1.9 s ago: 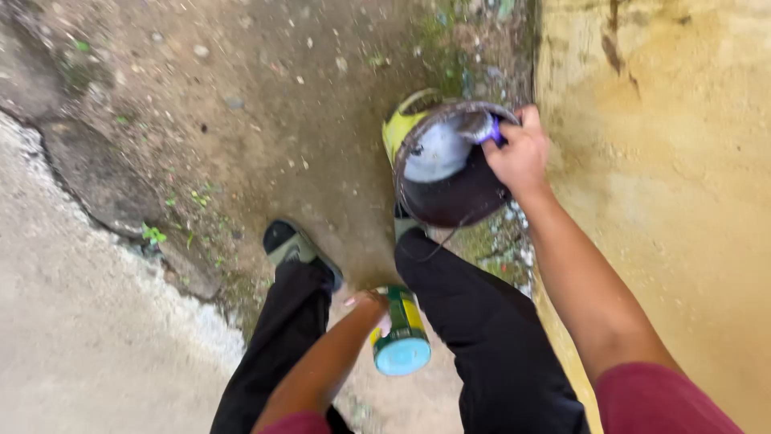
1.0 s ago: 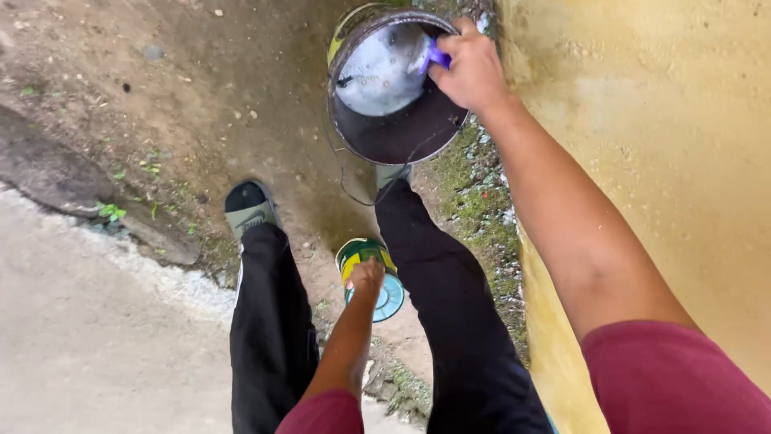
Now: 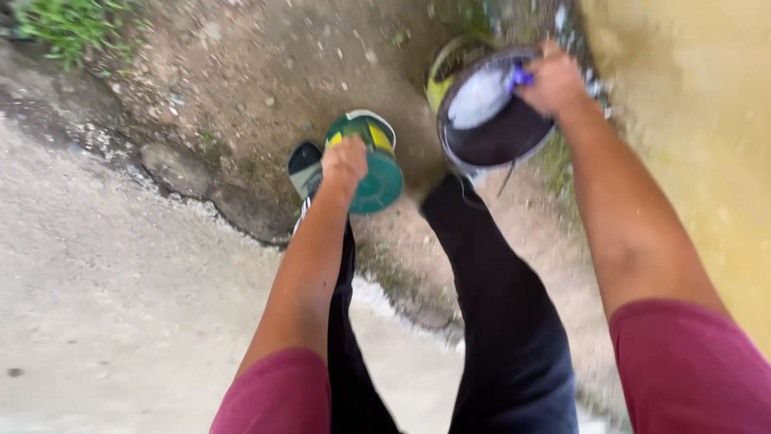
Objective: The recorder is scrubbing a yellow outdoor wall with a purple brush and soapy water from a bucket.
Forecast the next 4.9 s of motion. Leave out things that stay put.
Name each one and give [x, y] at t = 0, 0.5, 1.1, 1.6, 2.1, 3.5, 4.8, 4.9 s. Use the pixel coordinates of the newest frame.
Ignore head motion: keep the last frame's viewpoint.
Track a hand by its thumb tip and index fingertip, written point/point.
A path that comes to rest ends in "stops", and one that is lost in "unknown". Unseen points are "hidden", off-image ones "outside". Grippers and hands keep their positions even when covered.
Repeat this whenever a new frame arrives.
black bucket with yellow label: [492, 106] [480, 126] [450, 207] [451, 223] [471, 242] [510, 241] [521, 268] [521, 268]
purple scrub brush: [516, 78] [515, 123] [467, 213] [451, 237] [471, 236] [478, 202] outside outside
green and yellow paint can: [364, 163] [354, 158] [362, 183] hidden hidden hidden hidden hidden
left hand: [360, 151]/[355, 145] [342, 155]/[342, 135] [458, 178]/[472, 151] [437, 212]/[428, 200] [485, 224]/[483, 210] [548, 190]/[539, 182] [582, 257]/[594, 237] [586, 265]/[601, 243]
right hand: [514, 86]/[518, 70] [512, 131]/[524, 119] [471, 215]/[481, 211] [461, 249]/[466, 246] [474, 238]/[478, 231] [474, 208]/[479, 206] outside outside

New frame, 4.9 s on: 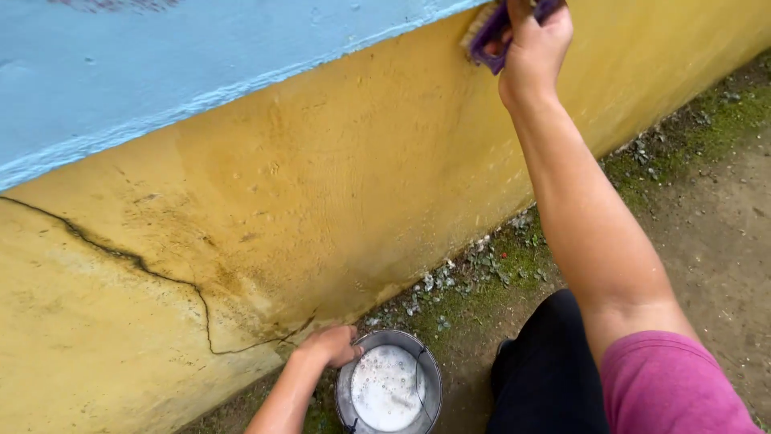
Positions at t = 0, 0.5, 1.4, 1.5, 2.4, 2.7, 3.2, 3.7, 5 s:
purple scrub brush: [500, 30] [474, 101] [441, 209] [447, 192] [449, 161] [416, 67] [391, 69] [335, 115] [201, 282]
left hand: [363, 353]/[354, 339] [366, 354]/[356, 333] [362, 336]/[353, 339] [358, 337]/[349, 338] [363, 354]/[351, 355] [364, 361]/[350, 360] [361, 364]/[349, 360] [365, 364]/[356, 360] [360, 375]/[358, 371]
right hand: outside [478, 85]/[474, 94] [444, 189]/[447, 197] [454, 175]/[455, 175] [448, 144]/[464, 139] [406, 43]/[417, 54] [361, 85]/[395, 74] [311, 131]/[346, 125] [212, 269]/[219, 269]

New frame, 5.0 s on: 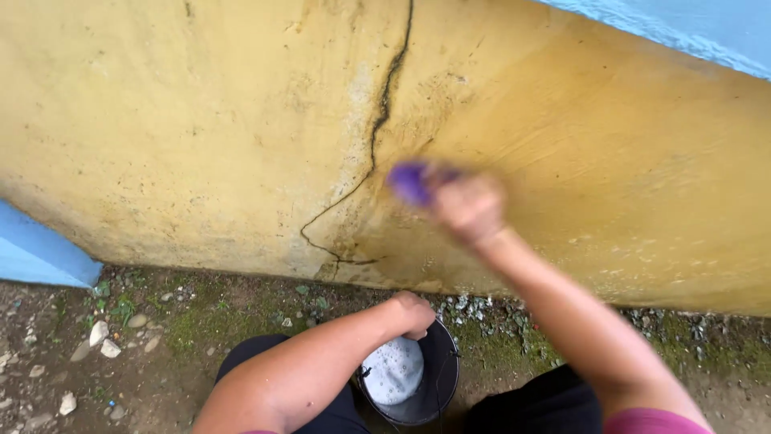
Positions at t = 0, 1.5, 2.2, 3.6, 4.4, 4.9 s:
purple scrub brush: [420, 182] [378, 223] [433, 77] [420, 385] [663, 115] [346, 206]
left hand: [416, 333]/[413, 328] [418, 346]/[421, 341] [426, 348]/[431, 344] [408, 299]/[407, 295] [400, 308]/[404, 313] [396, 324]/[397, 322]
right hand: [437, 179]/[444, 185] [386, 226]/[379, 203] [427, 98]/[445, 57] [404, 383]/[415, 380] [626, 116]/[682, 105] [347, 209]/[339, 192]

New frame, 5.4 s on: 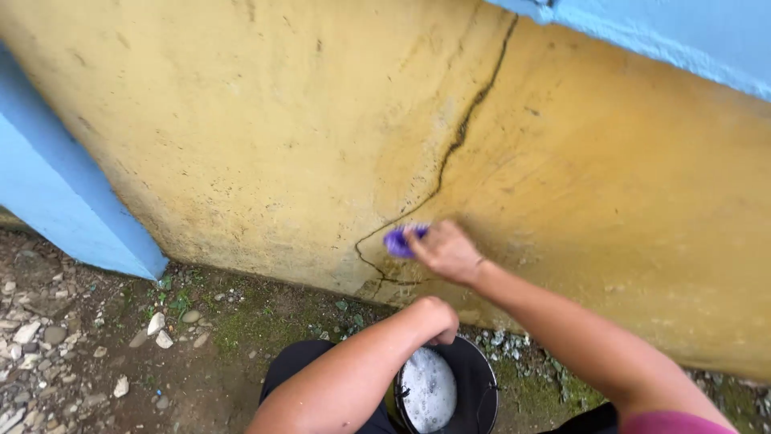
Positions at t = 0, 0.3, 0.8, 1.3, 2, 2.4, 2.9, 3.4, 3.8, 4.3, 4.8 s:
purple scrub brush: [407, 240] [455, 82] [475, 82] [448, 99] [369, 224] [377, 196] [388, 188] [388, 189] [447, 346] [402, 362] [435, 350]
left hand: [414, 318]/[415, 318] [421, 322]/[420, 323] [423, 326]/[422, 328] [428, 326]/[429, 327] [425, 319]/[426, 318] [422, 312]/[424, 309] [415, 310]/[416, 310] [410, 311]/[410, 311] [406, 286]/[405, 286] [407, 284]/[404, 280] [401, 276]/[399, 274]
right hand: [419, 243]/[403, 224] [452, 98]/[470, 59] [462, 97]/[488, 67] [441, 105]/[465, 71] [385, 216]/[369, 196] [391, 204]/[380, 186] [398, 190]/[396, 170] [397, 192]/[395, 177] [437, 347]/[445, 326] [401, 377]/[405, 370] [431, 362]/[441, 355]

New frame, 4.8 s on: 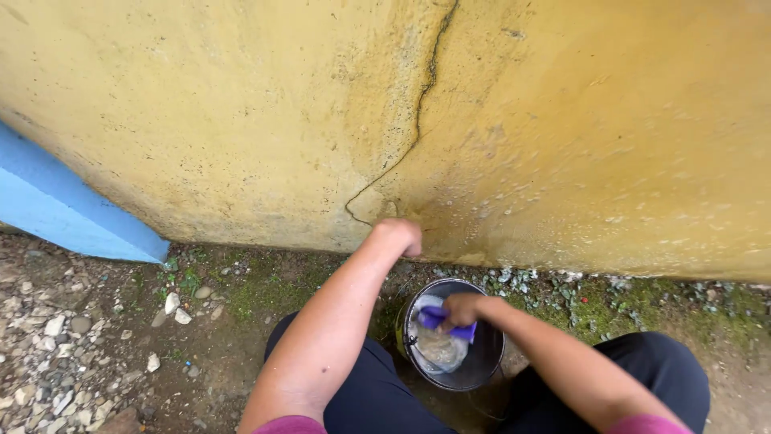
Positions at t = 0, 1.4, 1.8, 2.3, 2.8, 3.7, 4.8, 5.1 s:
purple scrub brush: [445, 322] [397, 184] [435, 173] [383, 136] outside outside outside outside
left hand: [406, 250]/[404, 248] [408, 235]/[404, 241] [452, 181]/[435, 215] [388, 132]/[379, 135] outside outside outside outside
right hand: [441, 334]/[451, 327] [420, 197]/[403, 171] [444, 197]/[450, 167] [436, 245]/[436, 192] [447, 254]/[435, 222] [444, 248]/[437, 221] [447, 246]/[434, 225] [450, 251]/[438, 235]

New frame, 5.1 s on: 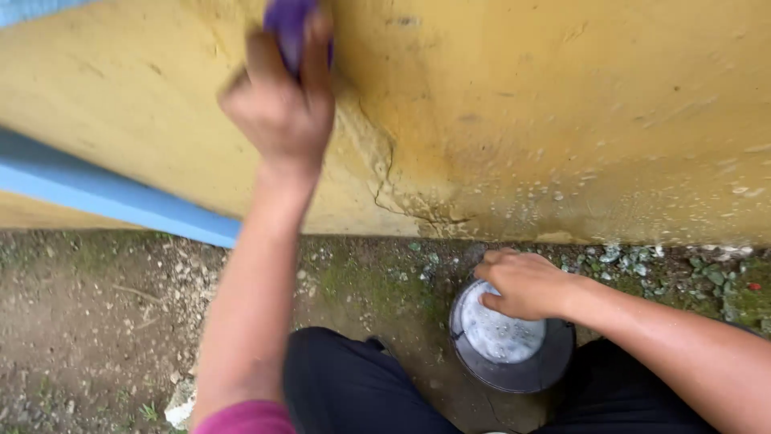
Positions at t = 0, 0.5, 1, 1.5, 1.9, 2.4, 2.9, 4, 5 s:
purple scrub brush: [298, 30] [343, 39] [367, 101] [324, 97] [325, 36] [289, 29] [321, 20] [323, 90] [333, 65]
left hand: [306, 17]/[295, 32] [347, 48]/[334, 50] [362, 94]/[351, 93] [312, 69]/[320, 90] [303, 3]/[313, 35] [304, 13]/[289, 35] outside/[293, 11] [365, 83]/[324, 101] [375, 68]/[313, 56]
right hand: [481, 294]/[475, 270] [478, 296]/[484, 276] [476, 297]/[487, 280] [469, 300]/[475, 285] [475, 303]/[477, 289] [477, 298]/[481, 287] [474, 299]/[476, 288] [463, 305]/[473, 286] [460, 291]/[468, 274]

